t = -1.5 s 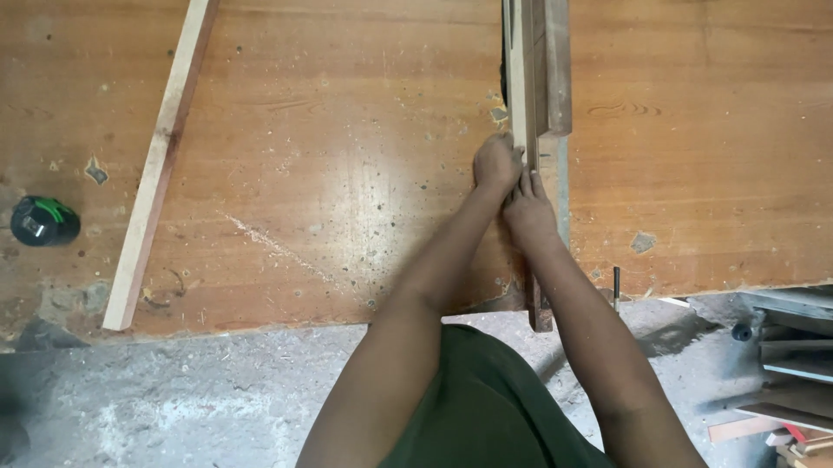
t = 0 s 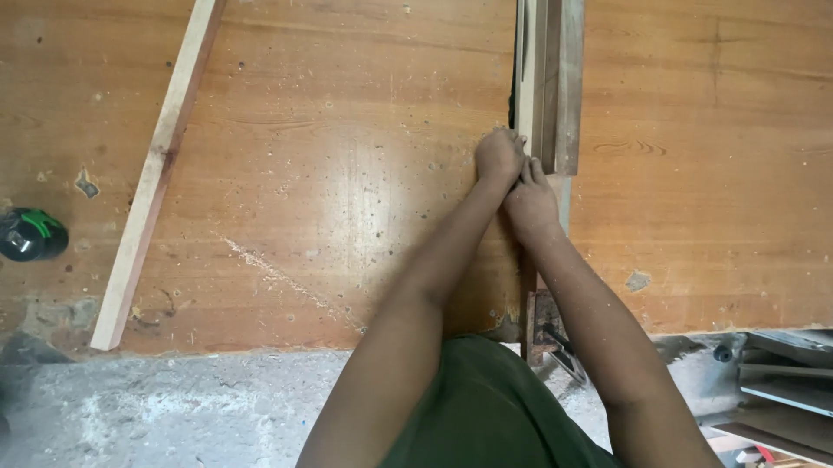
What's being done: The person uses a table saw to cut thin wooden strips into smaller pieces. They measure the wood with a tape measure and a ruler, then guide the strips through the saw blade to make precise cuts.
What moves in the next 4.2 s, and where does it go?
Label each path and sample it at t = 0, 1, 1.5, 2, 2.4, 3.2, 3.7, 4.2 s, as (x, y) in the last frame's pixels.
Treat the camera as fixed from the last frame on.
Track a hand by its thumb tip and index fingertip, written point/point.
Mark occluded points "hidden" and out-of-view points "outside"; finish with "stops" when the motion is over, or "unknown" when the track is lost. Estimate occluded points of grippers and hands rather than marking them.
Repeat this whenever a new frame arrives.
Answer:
pale wooden strip: (527, 75) (529, 68) (551, 49) (632, 387) (520, 359) (516, 261) (520, 201) (521, 184)
left hand: (522, 138)/(521, 145) (519, 162)/(516, 159) (569, 141)/(563, 126) (552, 270)/(564, 262) (494, 256)/(500, 244) (514, 206)/(506, 199) (516, 163)/(509, 161) (515, 146)/(511, 162)
right hand: (519, 200)/(511, 183) (522, 207)/(520, 188) (575, 207)/(560, 192) unknown

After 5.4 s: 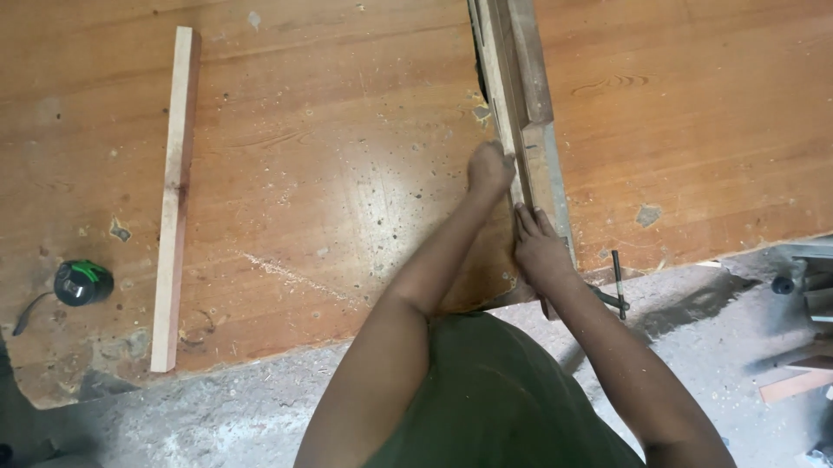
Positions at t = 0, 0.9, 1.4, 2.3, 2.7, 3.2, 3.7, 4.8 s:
pale wooden strip: (500, 97) (502, 72) (496, 58) (491, 36) (492, 27) (538, 31) (583, 213) (563, 297)
left hand: (509, 151)/(501, 150) (506, 118)/(497, 113) (506, 108)/(496, 106) (511, 122)/(497, 119) (515, 125)/(499, 111) (538, 125)/(514, 100) (587, 292)/(598, 233) (567, 350)/(593, 294)
right hand: (534, 254)/(522, 234) (533, 228)/(518, 191) (529, 230)/(518, 185) (524, 207)/(514, 172) (516, 185)/(509, 169) (514, 211)/(527, 173) (587, 411)/(552, 393) (588, 424)/(568, 412)

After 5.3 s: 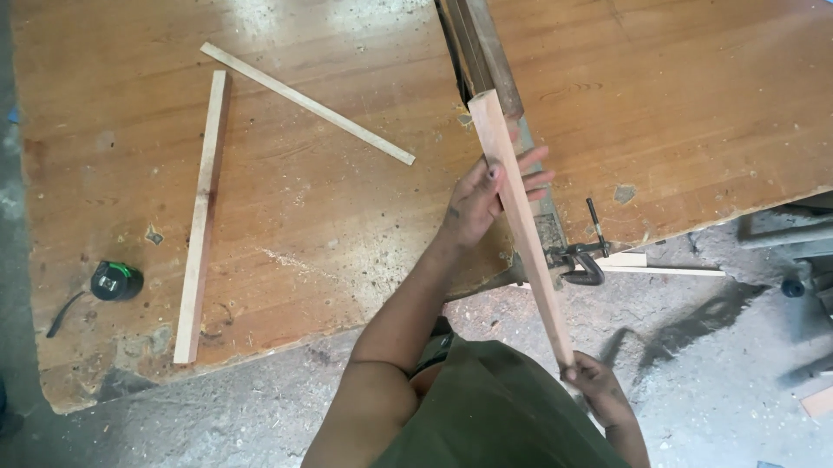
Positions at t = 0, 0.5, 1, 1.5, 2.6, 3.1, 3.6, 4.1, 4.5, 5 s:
pale wooden strip: (525, 231) (510, 215) (505, 181) (496, 155) (487, 123) (477, 93) (480, 80) (471, 63) stops
left hand: (492, 166)/(515, 134) (499, 180)/(489, 171) (496, 161)/(485, 153) (491, 140)/(481, 132) (494, 149)/(489, 149) (487, 122)/(482, 125) (496, 139)/(489, 143) (490, 115)/(483, 119) (487, 119)/(484, 128) (487, 122)/(478, 118)
right hand: (563, 370)/(562, 370) (537, 320)/(548, 317) (549, 316)/(531, 287) (546, 289)/(525, 259) (532, 257)/(514, 223) (520, 209)/(506, 194) (513, 188)/(501, 173) (505, 162)/(493, 146) (498, 151)/(485, 137) (509, 166)/(493, 152)

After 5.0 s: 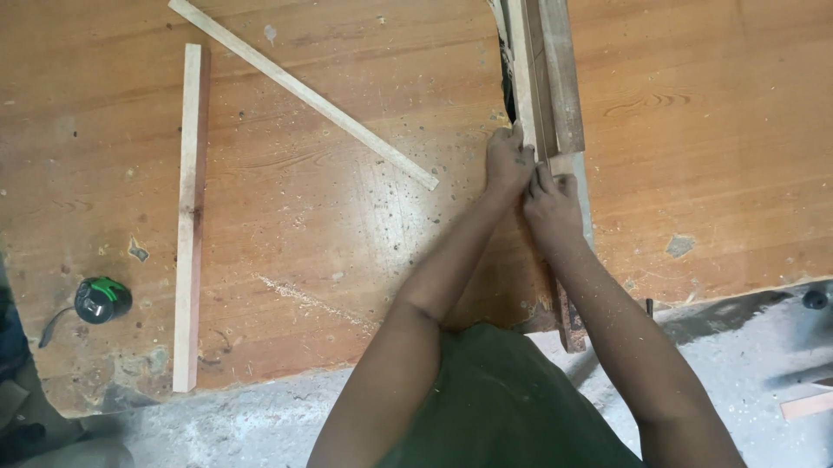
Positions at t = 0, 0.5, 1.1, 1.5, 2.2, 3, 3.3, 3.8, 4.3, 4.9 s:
pale wooden strip: (523, 72) (556, 54) (590, 362) (535, 290) (543, 240) (536, 184) (534, 172) (534, 162) (533, 159) (531, 136)
left hand: (527, 146)/(517, 136) (545, 153)/(533, 123) (527, 288)/(537, 288) (514, 239)/(507, 219) (532, 197)/(521, 183) (530, 156)/(517, 146) (528, 140)/(515, 130) (534, 165)/(519, 152) (534, 184)/(521, 170) (532, 151)/(521, 142)
right hand: (544, 210)/(528, 187) (543, 232)/(533, 202) outside (550, 394)/(563, 387) (571, 400)/(558, 369) (562, 347)/(551, 314) (560, 348)/(547, 301) (561, 340)/(550, 295) (565, 328)/(549, 290) (554, 286)/(545, 264)

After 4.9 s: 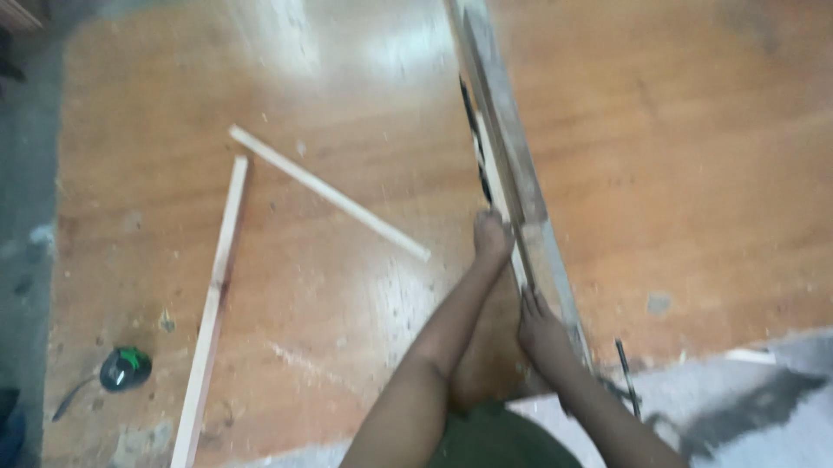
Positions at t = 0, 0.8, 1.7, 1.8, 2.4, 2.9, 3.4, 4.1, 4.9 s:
pale wooden strip: (502, 203) (494, 175) (485, 143) (484, 141) (483, 134) (481, 131) (489, 127) (494, 133) (394, 312)
left hand: (507, 217)/(499, 211) (511, 231)/(499, 222) (505, 219)/(502, 222) (504, 217)/(502, 221) (508, 203)/(502, 211) (510, 183)/(499, 204) (511, 204)/(503, 205) (486, 271)/(482, 261) (465, 422)/(436, 417)
right hand: (537, 328)/(527, 309) (526, 302)/(514, 279) (514, 262)/(508, 249) (514, 261)/(508, 248) (517, 265)/(512, 251) (513, 266)/(508, 253) (512, 269)/(503, 253) outside unknown

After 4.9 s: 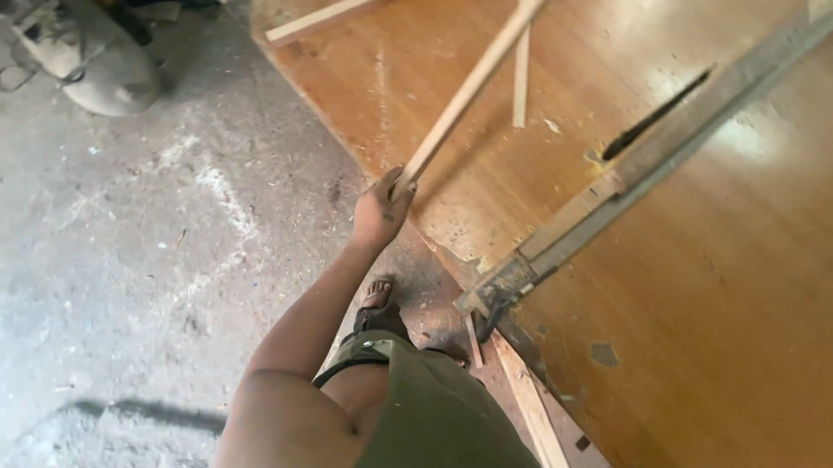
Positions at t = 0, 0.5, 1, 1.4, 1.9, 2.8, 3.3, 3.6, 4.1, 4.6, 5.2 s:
pale wooden strip: (469, 88) (322, 55) outside outside stops
wooden strip with dark knot: (325, 14) (325, 14) (325, 14) outside (438, 136) (491, 204) (527, 186) (541, 167) (558, 148) (593, 121) (605, 118)
left hand: (413, 188)/(403, 171) (311, 87)/(304, 66) outside (385, 33)/(392, 42) (429, 207)/(446, 203) (529, 217)/(534, 206) (542, 209)/(548, 199) (553, 200)/(556, 191) (573, 184)/(574, 178) (599, 166)/(597, 163) (582, 193)/(583, 189)

